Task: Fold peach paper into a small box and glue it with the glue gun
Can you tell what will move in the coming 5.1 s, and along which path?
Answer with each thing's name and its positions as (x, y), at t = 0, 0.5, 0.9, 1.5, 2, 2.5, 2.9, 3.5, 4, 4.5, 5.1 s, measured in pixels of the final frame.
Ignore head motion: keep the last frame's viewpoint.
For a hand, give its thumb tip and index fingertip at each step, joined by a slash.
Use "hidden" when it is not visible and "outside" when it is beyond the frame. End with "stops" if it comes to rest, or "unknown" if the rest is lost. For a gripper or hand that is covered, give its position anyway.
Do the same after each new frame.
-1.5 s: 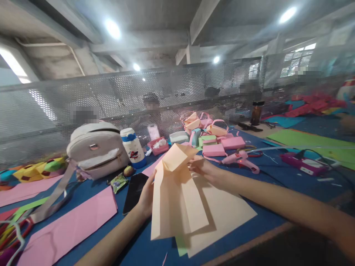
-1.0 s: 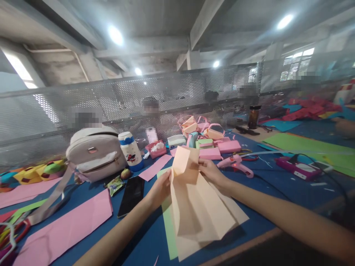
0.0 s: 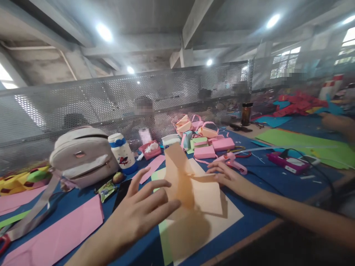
creased peach paper: (190, 186) (181, 186) (180, 185) (180, 185) (179, 182) (173, 174) (166, 170) (167, 174) (169, 174) (170, 176) (170, 172)
left hand: (161, 203)/(179, 202) (185, 225)/(200, 212) (200, 224)/(199, 204) (202, 225)/(198, 207) (198, 217)/(193, 201) (179, 192)/(178, 191) (175, 195)/(181, 191) (173, 194)/(181, 193) (178, 190)/(185, 192) (179, 194)/(183, 195) (172, 192)/(173, 198)
right hand: (212, 175)/(208, 168) (206, 215)/(199, 206) (202, 196)/(191, 193) (200, 190)/(189, 180) (198, 184)/(190, 181) (189, 178)/(191, 178) (181, 185)/(175, 179) (189, 187)/(182, 188) (187, 187)/(182, 189) (186, 190)/(182, 189) (182, 181)/(183, 179)

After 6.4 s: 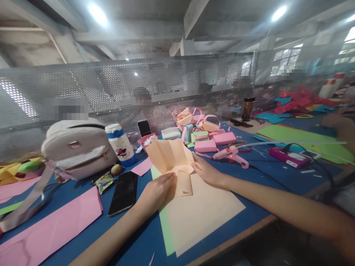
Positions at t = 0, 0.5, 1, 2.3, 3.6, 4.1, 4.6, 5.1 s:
left hand: (167, 185)/(177, 177) (175, 187)/(179, 179) (161, 187)/(175, 182) (168, 183)/(174, 181) (166, 172)/(156, 155) (171, 179)/(171, 172) (172, 180)/(172, 176) (170, 181)/(172, 178)
right hand: (189, 162)/(178, 154) (186, 178)/(180, 175) (192, 176)/(181, 177) (190, 176)/(188, 177) (186, 168)/(185, 156) (187, 176)/(180, 169) (187, 175)/(181, 171) (184, 178)/(184, 175)

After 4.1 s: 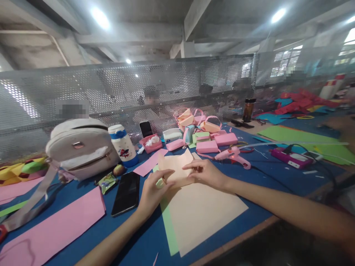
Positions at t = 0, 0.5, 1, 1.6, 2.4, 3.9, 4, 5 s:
left hand: (174, 180)/(173, 172) (175, 180)/(174, 176) (173, 181)/(175, 178) (172, 180)/(173, 180) (184, 177)/(187, 176) (189, 177)/(186, 183) (189, 177)/(186, 183) (186, 177)/(188, 182)
right hand: (189, 176)/(182, 170) (190, 176)/(184, 171) (187, 179)/(186, 176) (191, 175)/(192, 170) (190, 176)/(188, 169) (185, 178)/(188, 177) stops

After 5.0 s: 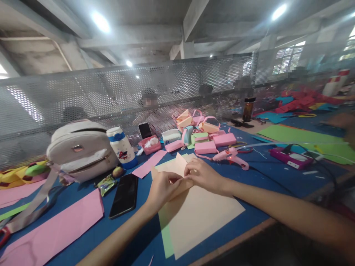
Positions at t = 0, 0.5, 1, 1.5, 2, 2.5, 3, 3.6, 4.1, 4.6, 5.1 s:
left hand: (183, 179)/(185, 183) (175, 181)/(176, 185) (173, 190)/(177, 181) (173, 182)/(169, 191) (170, 184)/(171, 191) (172, 190)/(171, 196) (168, 194)/(171, 195) (173, 191)/(171, 195) (171, 193)/(169, 198) (168, 194)/(170, 194) (170, 187)/(164, 190)
right hand: (184, 177)/(186, 179) (184, 175)/(188, 177) (185, 173)/(190, 175) (186, 174)/(187, 178) (186, 175)/(186, 179) (182, 188)/(186, 187) (186, 185)/(190, 185) (186, 188)/(183, 186) (186, 189)/(193, 188) (187, 189)/(191, 186) (183, 180)/(188, 186)

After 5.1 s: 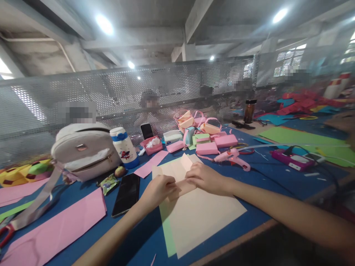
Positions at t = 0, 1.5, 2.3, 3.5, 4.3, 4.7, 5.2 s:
creased peach paper: (176, 174) (176, 171) (177, 168) (175, 164) (173, 166) (173, 173) (173, 173)
left hand: (172, 186)/(166, 190) (175, 180)/(177, 183) (168, 184)/(173, 184) (176, 187)/(177, 192) (169, 185)/(171, 190) (173, 192)/(170, 197) (168, 194)/(170, 199)
right hand: (185, 180)/(190, 186) (186, 178)/(187, 181) (188, 172)/(189, 176) (185, 183)/(188, 186) (190, 179)/(186, 182) (185, 187)/(187, 187) (184, 186)/(188, 187)

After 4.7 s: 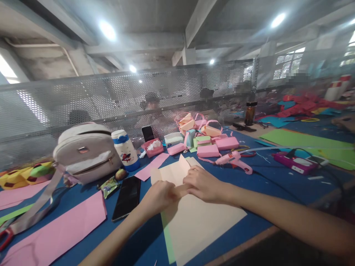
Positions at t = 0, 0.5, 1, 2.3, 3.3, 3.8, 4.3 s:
left hand: (174, 195)/(171, 200) (170, 198)/(171, 203) (178, 193)/(176, 199) (175, 195)/(172, 200) (170, 199)/(172, 202) (166, 200)/(168, 202) (171, 188)/(174, 191)
right hand: (187, 190)/(189, 191) (186, 189)/(189, 190) (185, 192)/(183, 190) (187, 191)/(187, 189) (189, 189)/(191, 189) (191, 187)/(191, 187) (188, 182)/(185, 184)

